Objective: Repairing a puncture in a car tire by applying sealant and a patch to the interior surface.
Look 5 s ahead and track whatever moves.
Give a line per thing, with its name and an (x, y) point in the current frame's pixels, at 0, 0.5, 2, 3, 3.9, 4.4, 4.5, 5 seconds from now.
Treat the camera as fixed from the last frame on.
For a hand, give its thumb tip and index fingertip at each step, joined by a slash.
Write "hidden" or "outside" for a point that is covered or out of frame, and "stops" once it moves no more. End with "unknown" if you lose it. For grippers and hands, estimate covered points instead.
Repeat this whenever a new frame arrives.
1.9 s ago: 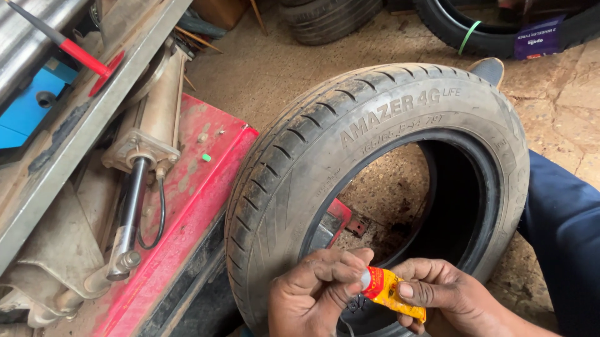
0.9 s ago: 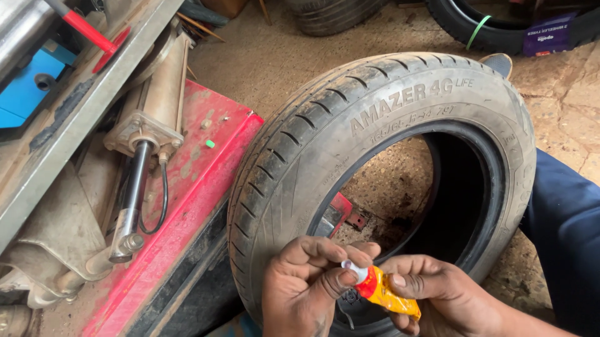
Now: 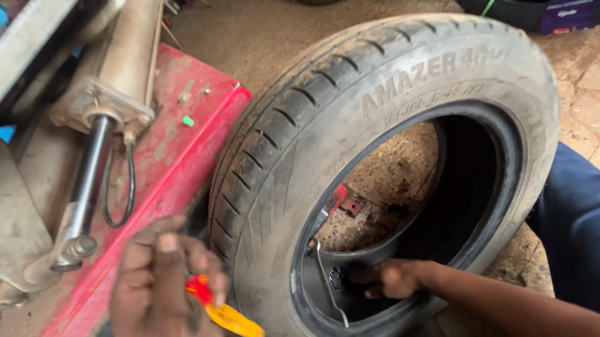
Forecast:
yellow sealant tube: (223, 313) (226, 315) (232, 316) (232, 321) (195, 268) (197, 268) (194, 271) (193, 266)
dusty Apollo car tire: (389, 183) (383, 178) (379, 179) (373, 183) (380, 182) stops
left hand: (181, 240)/(189, 222) (219, 231)/(208, 223) (222, 225)/(208, 223) (254, 241)/(202, 228) (253, 244)/(204, 226) (254, 245)/(204, 228) (251, 249)/(203, 233) (251, 244)/(203, 227)
right hand: (367, 297)/(352, 280) (355, 311)/(344, 290) (360, 307)/(341, 277) (350, 312)/(328, 285) (340, 312)/(335, 293) (357, 317)/(339, 298) (362, 310)/(344, 287) (340, 312)/(330, 304)

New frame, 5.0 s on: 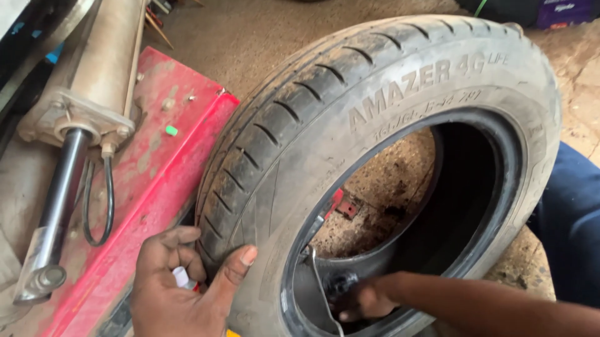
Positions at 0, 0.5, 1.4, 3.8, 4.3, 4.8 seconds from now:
yellow sealant tube: (187, 282) (183, 286) (190, 287) outside outside outside
dusty Apollo car tire: (382, 183) (369, 179) (388, 189) (345, 302) stops
left hand: (247, 257)/(197, 239) (245, 259)/(191, 243) (251, 257)/(200, 241) outside outside outside
right hand: (342, 320)/(332, 310) (361, 316)/(344, 279) (339, 326)/(327, 308) unknown

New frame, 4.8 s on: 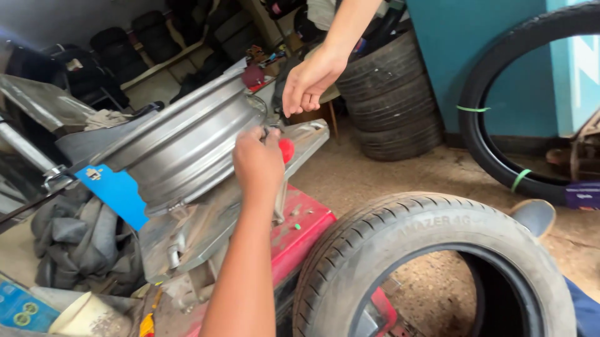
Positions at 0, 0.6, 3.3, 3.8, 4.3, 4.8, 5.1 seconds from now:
mushroom plug patch: (283, 149) outside outside outside outside outside outside
left hand: (277, 136)/(273, 147) outside unknown

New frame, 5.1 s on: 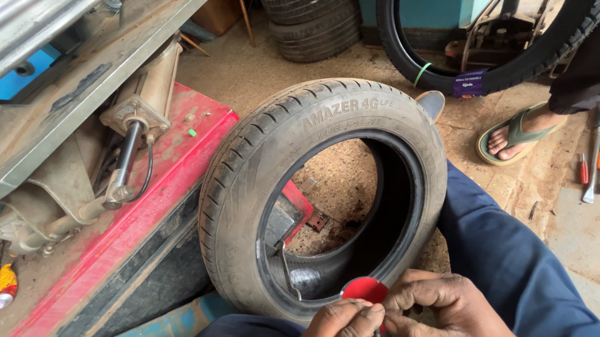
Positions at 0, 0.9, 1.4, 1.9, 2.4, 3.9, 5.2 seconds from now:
mushroom plug patch: (366, 296) (375, 305) (380, 318) (374, 322) (378, 318) (406, 268) (397, 293)
right hand: (394, 323)/(388, 320) (384, 317)/(394, 313) (393, 312)/(404, 318) (392, 329)/(383, 319) (391, 312)/(399, 310) (422, 262)/(413, 267) (409, 286)/(398, 270)

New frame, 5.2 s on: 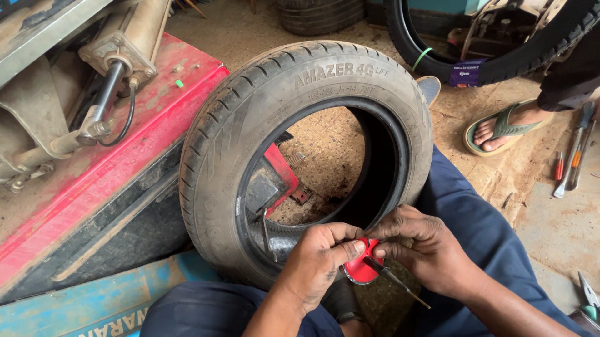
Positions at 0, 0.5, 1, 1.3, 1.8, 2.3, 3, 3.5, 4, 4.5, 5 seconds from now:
mushroom plug patch: (366, 261) (365, 261) (365, 264) (363, 264) (357, 245) (351, 226) (331, 194) (347, 205) (357, 212) (357, 213) (352, 207)
red backing film piece: hidden hidden hidden hidden hidden (365, 219) (341, 242) hidden hidden hidden hidden
red backing film piece: hidden hidden hidden hidden hidden hidden (332, 205) (346, 215) (355, 222) (355, 223) (350, 218)
left hand: (362, 244)/(373, 241) (361, 243)/(369, 241) (361, 245)/(371, 243) (360, 246)/(370, 242) (353, 236)/(356, 241) (342, 226)/(345, 229) (325, 202)/(328, 205) (339, 214)/(340, 213) (352, 219)/(353, 218) (352, 219)/(354, 220) (345, 217)/(347, 215)
right hand: (377, 256)/(369, 240) (375, 252)/(372, 242) (373, 251)/(371, 242) (374, 251)/(376, 250) (377, 240)/(381, 237) (376, 224)/(382, 224) (352, 254)/(358, 250) (393, 250)/(384, 234) (376, 226)/(371, 212) (374, 225)/(373, 212) (368, 236)/(369, 236)

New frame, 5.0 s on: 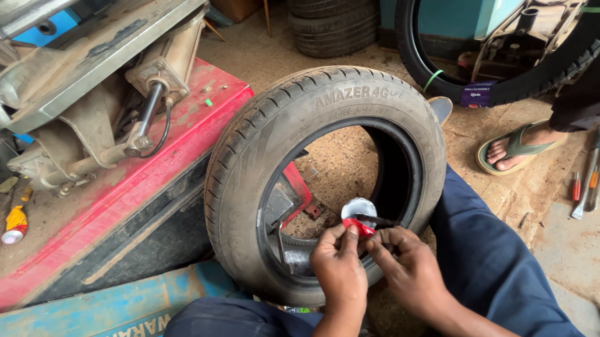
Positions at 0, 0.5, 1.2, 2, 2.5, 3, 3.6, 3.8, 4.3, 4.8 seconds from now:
mushroom plug patch: (359, 217) (383, 225) (460, 237) (420, 255) stops
red and white tube: hidden hidden hidden hidden hidden outside (420, 226) (421, 227) (421, 247) (427, 239)
red backing film piece: (357, 227) (375, 229) (384, 253) hidden hidden hidden hidden hidden hidden hidden
left hand: (352, 226)/(354, 224) (378, 233)/(362, 232) (385, 263)/(378, 268) outside unknown
right hand: (375, 245)/(375, 245) (405, 223)/(406, 214) (465, 199)/(464, 197) unknown

